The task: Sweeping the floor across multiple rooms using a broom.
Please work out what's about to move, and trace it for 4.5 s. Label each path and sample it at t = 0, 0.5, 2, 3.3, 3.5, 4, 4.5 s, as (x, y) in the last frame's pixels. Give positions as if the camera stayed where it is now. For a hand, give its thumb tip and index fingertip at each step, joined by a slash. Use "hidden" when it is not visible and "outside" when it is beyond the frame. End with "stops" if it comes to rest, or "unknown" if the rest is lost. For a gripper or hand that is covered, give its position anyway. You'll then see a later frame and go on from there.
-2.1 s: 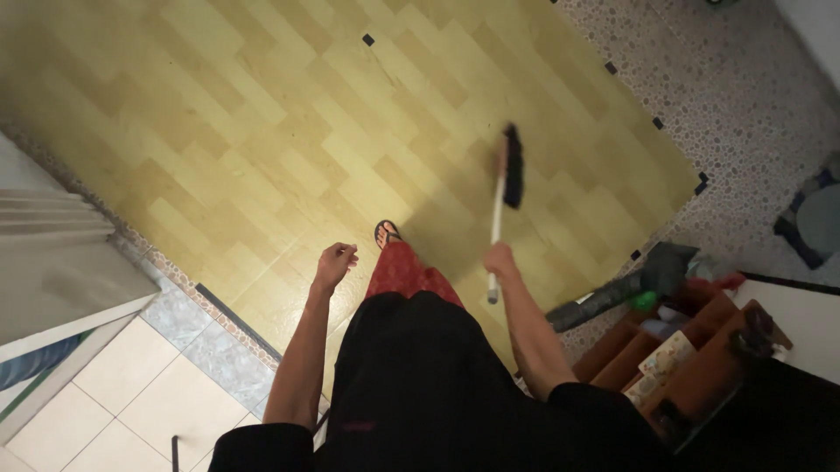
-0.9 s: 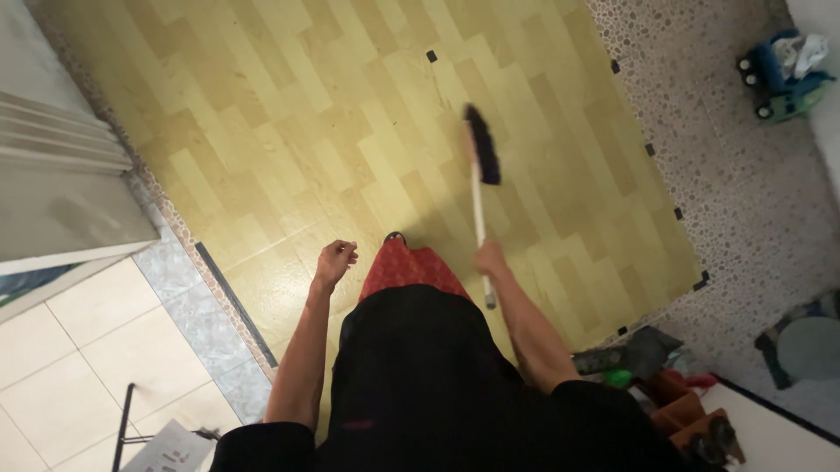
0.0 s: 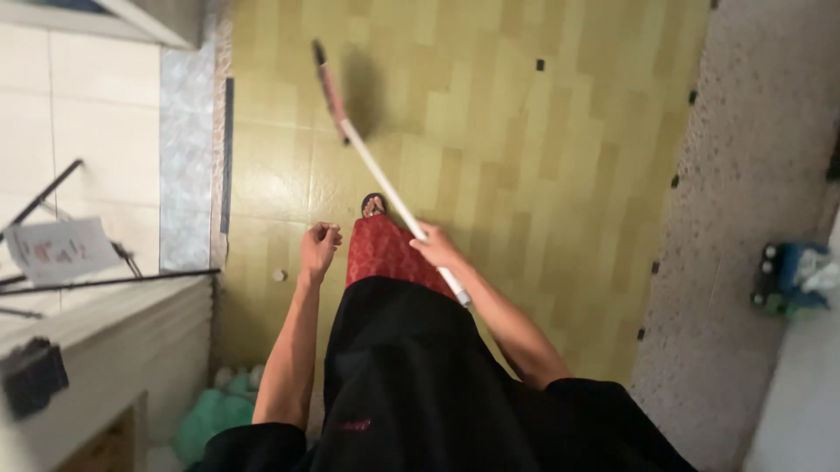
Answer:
white-handled broom with pink head and black bristles: (371, 163) (351, 205) (330, 204) (258, 236) (306, 186) (361, 122) (252, 140)
left hand: (335, 225)/(337, 228) (321, 251)/(323, 255) (248, 296)/(253, 297) (228, 303)/(234, 305) (229, 287)/(234, 289) (225, 264)/(232, 266) (190, 248)/(198, 252)
right hand: (409, 241)/(410, 222) (402, 248)/(400, 248) (385, 243)/(382, 241) (323, 257)/(321, 255) (367, 222)/(364, 217) (393, 174)/(393, 173) (315, 193)/(315, 180)

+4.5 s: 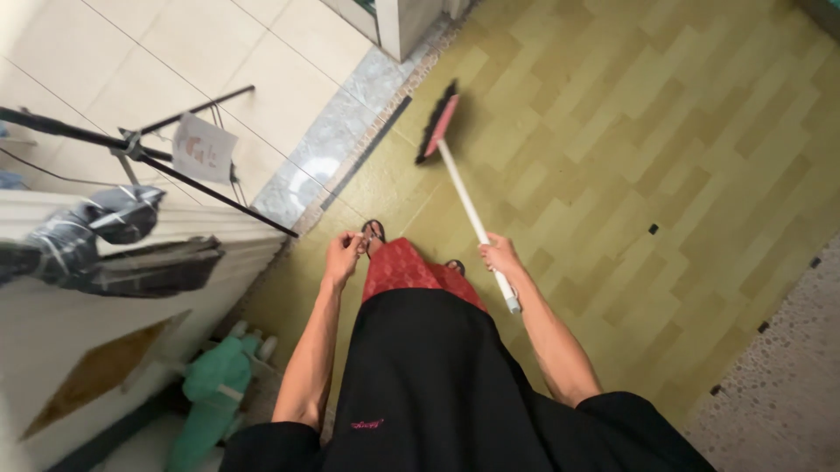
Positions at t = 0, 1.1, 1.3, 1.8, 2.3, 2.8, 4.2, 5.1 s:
white-handled broom with pink head and black bristles: (455, 177) (422, 153) (490, 174) (454, 151) (291, 182) (310, 112) (379, 130) (566, 165)
left hand: (362, 232)/(364, 238) (297, 184)/(298, 191) (305, 177)/(308, 182) (304, 169)/(306, 175) (284, 157)/(288, 162) (263, 155)/(266, 160) (349, 137)/(350, 142) (431, 109)/(430, 116)
right hand: (480, 246)/(480, 233) (448, 204)/(447, 203) (497, 219)/(497, 218) (458, 215)/(458, 208) (323, 209)/(321, 208) (344, 153)/(343, 153) (396, 195)/(396, 192) (556, 215)/(554, 216)

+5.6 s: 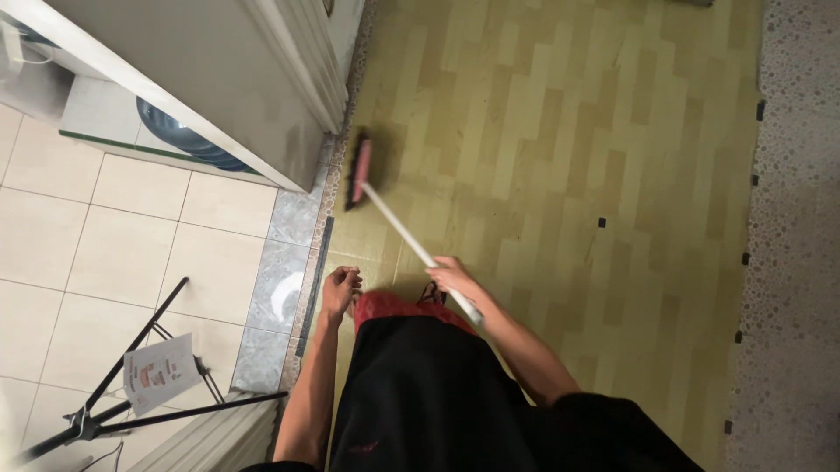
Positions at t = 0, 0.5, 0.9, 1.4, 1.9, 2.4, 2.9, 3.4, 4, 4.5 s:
white-handled broom with pink head and black bristles: (390, 215) (388, 201) (488, 223) (386, 164) (393, 168) (482, 205) (382, 120) (422, 121) (503, 157) (410, 70)
left hand: (356, 267)/(359, 272) (331, 245)/(334, 250) (348, 203)/(353, 206) (342, 192)/(345, 196) (328, 177)/(331, 181) (345, 153)/(346, 159) (340, 146)/(340, 152) (367, 112)/(366, 119) (419, 89)/(416, 96) (403, 72)/(402, 79)
right hand: (426, 272)/(425, 261) (421, 244)/(422, 247) (499, 281)/(497, 280) (416, 231)/(415, 230) (420, 222)/(420, 224) (475, 256)/(475, 257) (395, 189)/(394, 185) (435, 176)/(434, 176) (480, 210)/(481, 209) (417, 123)/(415, 123)

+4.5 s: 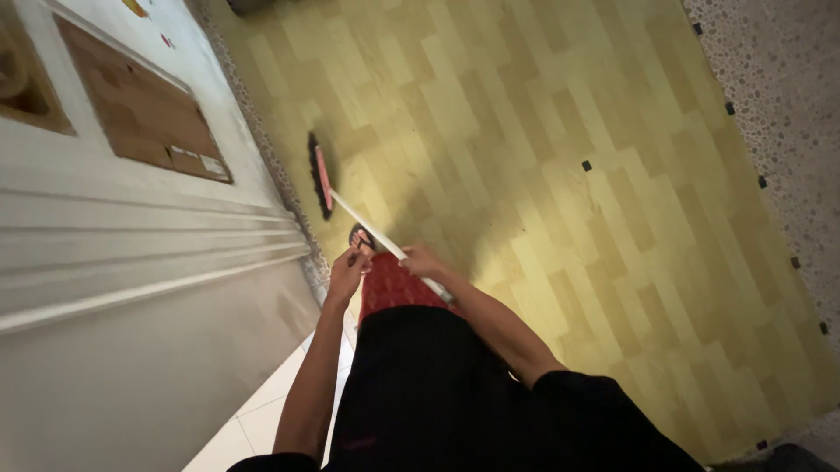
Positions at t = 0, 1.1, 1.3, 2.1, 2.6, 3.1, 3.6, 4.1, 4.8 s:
white-handled broom with pink head and black bristles: (358, 216) (418, 173) (342, 148) (463, 189) (408, 94) (363, 45) (436, 112) (453, 93) (404, 14)
left hand: (365, 251)/(368, 255) (333, 196)/(337, 200) (318, 186)/(321, 190) (311, 153)/(311, 159) (297, 127)/(300, 135) (289, 77)/(293, 85) (335, 39)/(336, 49) (351, 21)/(351, 30) outside
right hand: (399, 261)/(396, 258) (433, 251)/(433, 247) (379, 220)/(377, 215) (460, 244)/(459, 244) (406, 168)/(417, 161) (381, 98)/(380, 104) (434, 174)/(435, 173) (432, 157)/(438, 156) (400, 72)/(397, 70)

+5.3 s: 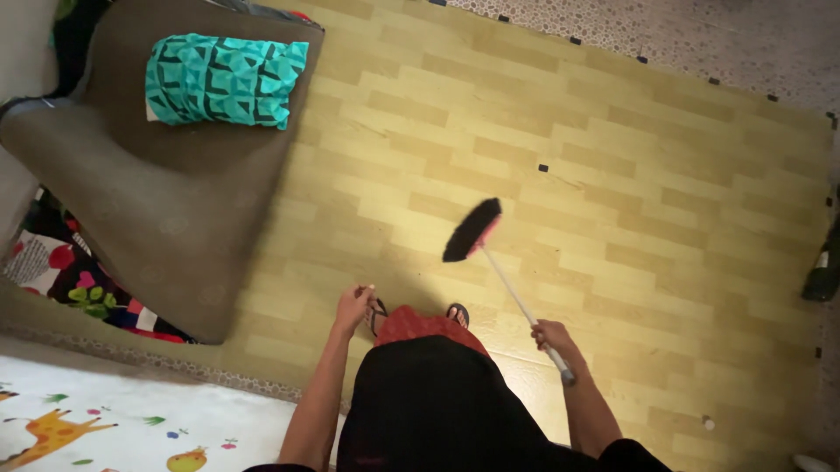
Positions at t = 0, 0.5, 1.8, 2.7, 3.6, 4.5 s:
white-handled broom with pink head and black bristles: (500, 273) (472, 252) (461, 249) (331, 208) (495, 207) (353, 138)
left hand: (373, 285)/(375, 291) (354, 269)/(355, 275) (331, 250)/(333, 256) (322, 243)/(324, 249) (358, 188)/(357, 195) (341, 155)/(342, 163)
right hand: (532, 324)/(528, 323) (491, 307)/(492, 301) (487, 296)/(487, 299) (373, 263)/(368, 251) (516, 257)/(514, 264) (388, 191)/(385, 193)

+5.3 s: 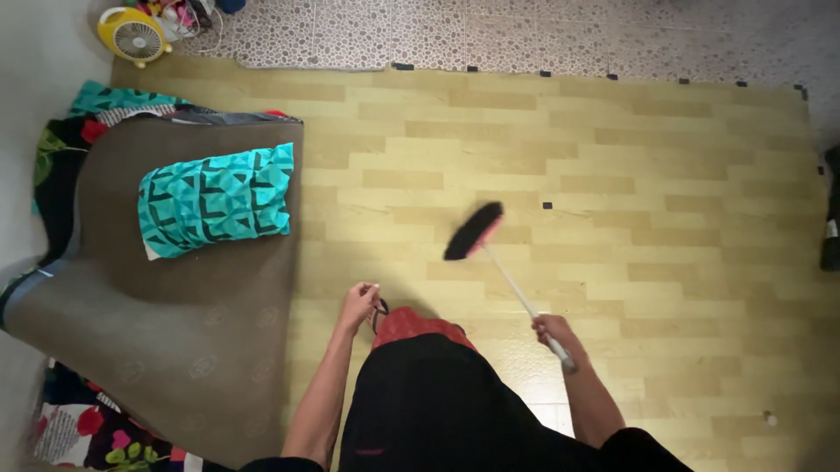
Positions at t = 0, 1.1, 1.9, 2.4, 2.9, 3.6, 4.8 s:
white-handled broom with pink head and black bristles: (501, 270) (346, 243) (504, 238) (391, 215) (373, 211) (517, 211) (463, 167)
left hand: (379, 282)/(380, 288) (339, 257)/(340, 264) (334, 243)/(335, 249) (333, 239)/(334, 245) (341, 234)/(341, 241) (372, 208)/(372, 215) (385, 192)/(384, 200)
right hand: (535, 316)/(533, 324) (387, 278)/(387, 280) (508, 274)/(505, 279) (420, 272)/(421, 274) (413, 247)/(412, 250) (516, 254)/(515, 260) (486, 209)/(485, 215)

